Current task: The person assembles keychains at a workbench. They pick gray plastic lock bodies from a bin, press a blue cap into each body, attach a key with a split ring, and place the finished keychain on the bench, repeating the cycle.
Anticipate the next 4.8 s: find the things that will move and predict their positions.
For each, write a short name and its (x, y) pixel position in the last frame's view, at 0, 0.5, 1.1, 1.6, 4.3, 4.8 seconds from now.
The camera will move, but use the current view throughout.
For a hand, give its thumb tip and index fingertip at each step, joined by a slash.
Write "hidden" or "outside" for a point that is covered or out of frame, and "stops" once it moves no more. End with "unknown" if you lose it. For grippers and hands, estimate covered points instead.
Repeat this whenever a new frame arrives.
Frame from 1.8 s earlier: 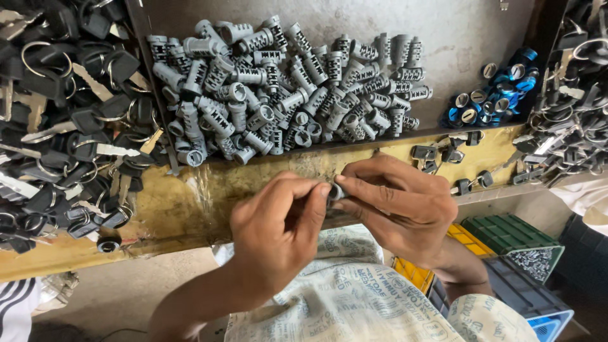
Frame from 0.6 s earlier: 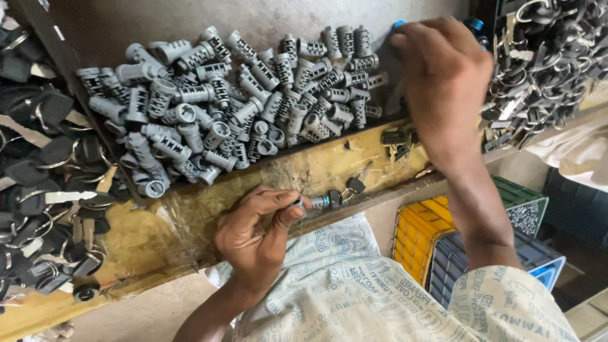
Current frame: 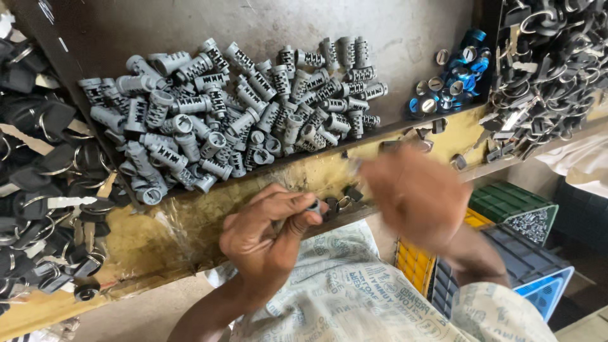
gray plastic lock body: (313, 206) (330, 242) (340, 228) (316, 213) hidden hidden
blue lock cap: (354, 166) (337, 244) (342, 225) (321, 211) hidden hidden
blue-capped lock with black keys: (337, 201) (337, 201) (337, 201) (368, 188) hidden hidden
left hand: (315, 207)/(311, 198) (338, 246)/(331, 229) (341, 226)/(344, 214) (323, 209)/(325, 198) (302, 187)/(314, 194) (309, 187)/(319, 195)
right hand: (371, 153)/(362, 153) (336, 253)/(340, 232) (364, 230)/(360, 215) (387, 204)/(387, 182) unknown

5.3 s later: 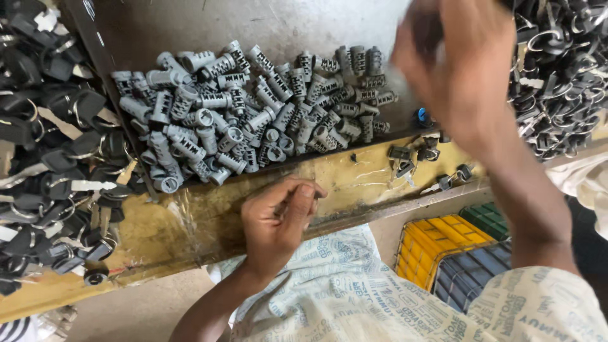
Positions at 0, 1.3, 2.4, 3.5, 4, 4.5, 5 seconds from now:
tiny metal lock shutter: hidden hidden (285, 212) (204, 239) (190, 223) (199, 220) (249, 212)
left hand: (310, 186)/(323, 194) (263, 202)/(269, 204) (282, 218)/(272, 208) (198, 238)/(210, 237) (182, 227)/(196, 223) (190, 224)/(204, 220) (241, 213)/(256, 207)
right hand: (416, 14)/(419, 23) (319, 9)/(312, 24) (289, 204)/(296, 198) (224, 111)/(231, 114) unknown

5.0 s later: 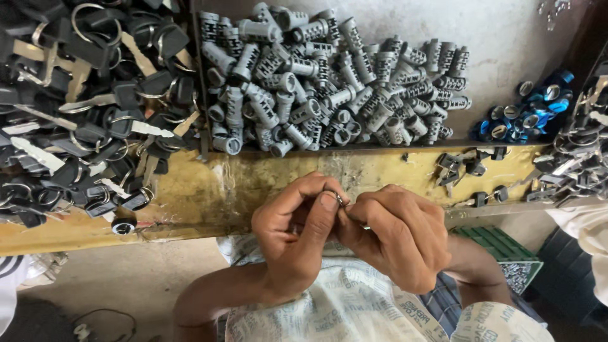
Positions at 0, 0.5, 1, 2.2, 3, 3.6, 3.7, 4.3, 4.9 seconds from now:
gray plastic lock body: (460, 62) (460, 62) (460, 62) (410, 192) (383, 186) (369, 189) (369, 195) (368, 186) (395, 191)
tiny metal lock shutter: (339, 199) (362, 195) (367, 190) (399, 180) (379, 181) hidden hidden hidden hidden
left hand: (329, 199)/(341, 196) (348, 194)/(357, 189) (357, 195)/(362, 193) (393, 185)/(398, 196) (375, 183)/(367, 183) (369, 187)/(371, 182) (368, 191)/(370, 184) (368, 184)/(369, 176) (394, 189)/(397, 181)
right hand: (341, 193)/(362, 192) (373, 195)/(381, 189) (391, 177)/(386, 174) (403, 191)/(411, 170) (386, 195)/(388, 169) (456, 175)/(449, 160) (548, 129)/(542, 118) (542, 73)/(539, 57) (514, 84)/(526, 76)

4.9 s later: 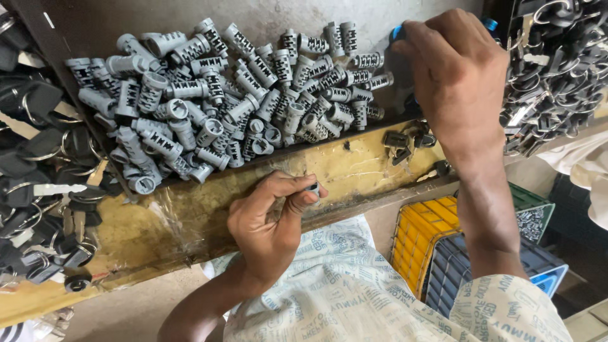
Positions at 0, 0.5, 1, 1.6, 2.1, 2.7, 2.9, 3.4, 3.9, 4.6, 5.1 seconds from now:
gray plastic lock body: (313, 189) (329, 198) (319, 244) (318, 256) (323, 228) (316, 236) (315, 230) (322, 234) (315, 224) (306, 211) (286, 219)
blue lock cap: (396, 34) (339, 195) (328, 247) (327, 260) (328, 227) (322, 236) (321, 229) (329, 233) (321, 222) (312, 209) (292, 220)
black-headed keys on a split ring: (397, 144) (397, 144) (397, 144) (397, 144) (397, 144) (397, 144) (397, 144) (397, 144) (397, 144) (392, 161) (333, 199)
left hand: (312, 187)/(312, 179) (332, 202)/(328, 195) (324, 253)/(314, 244) (329, 268)/(336, 225) (340, 240)/(352, 228) (320, 243)/(333, 225) (320, 232)/(333, 219) (333, 237)/(344, 221) (338, 233)/(351, 228) (324, 215)/(326, 202) (286, 226)/(293, 210)
right hand: (409, 47)/(414, 36) (345, 200)/(352, 185) (338, 254)/(339, 238) (331, 281)/(333, 248) (324, 237)/(340, 233) (326, 254)/(327, 229) (317, 251)/(325, 220) (323, 261)/(339, 222) (340, 255)/(344, 231) (400, 174)/(409, 155) (342, 213)/(343, 205)

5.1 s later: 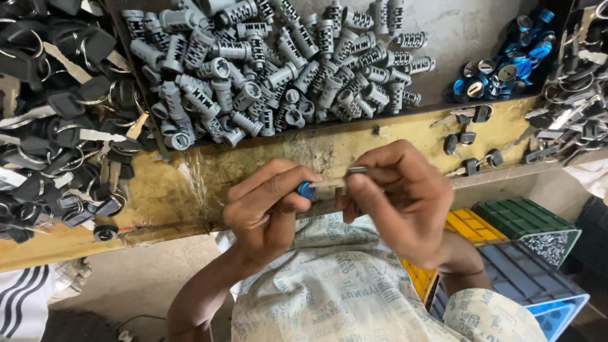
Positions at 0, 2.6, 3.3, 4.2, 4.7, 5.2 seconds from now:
gray plastic lock body: (301, 191) (332, 158) stops
blue lock cap: (307, 191) (345, 156) stops
black-headed keys on a split ring: (350, 179) (365, 145) stops
tiny metal lock shutter: hidden hidden (343, 154) (241, 179) (232, 167) (238, 177)
left hand: (303, 185)/(312, 173) (286, 157)/(288, 162) (334, 156)/(326, 144) (235, 177)/(244, 178) (228, 172)/(233, 169) (236, 182)/(245, 179)
right hand: (362, 180)/(363, 173) outside (357, 155)/(360, 145) (243, 37)/(237, 30) outside outside

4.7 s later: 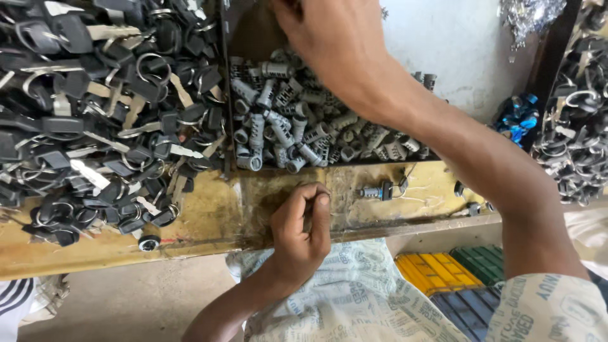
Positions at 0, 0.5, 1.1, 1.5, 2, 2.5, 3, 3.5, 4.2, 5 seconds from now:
gray plastic lock body: (428, 84) (428, 84) (428, 84) (428, 84) (428, 84) (465, 62) (404, 203) (391, 200) (381, 211) (361, 206)
tiny metal lock shutter: (328, 194) (330, 202) (388, 211) (388, 213) (385, 214) (366, 197) (427, 181) (428, 178) hidden hidden
left hand: (325, 198)/(327, 195) (330, 207)/(333, 205) (377, 209)/(386, 209) (378, 213)/(387, 209) (377, 214)/(380, 213) (363, 199)/(366, 205) (420, 184)/(420, 196) (425, 182)/(417, 185) (434, 196)/(432, 186) (405, 196)/(400, 186)
right hand: (286, 4)/(288, 3) (306, 46)/(319, 40) (395, 209)/(412, 212) (395, 217)/(413, 211) (409, 206)/(406, 208) (471, 71)/(477, 49) (435, 185)/(442, 166) (434, 192)/(441, 170) (429, 204)/(440, 187) (506, 101)/(514, 103)

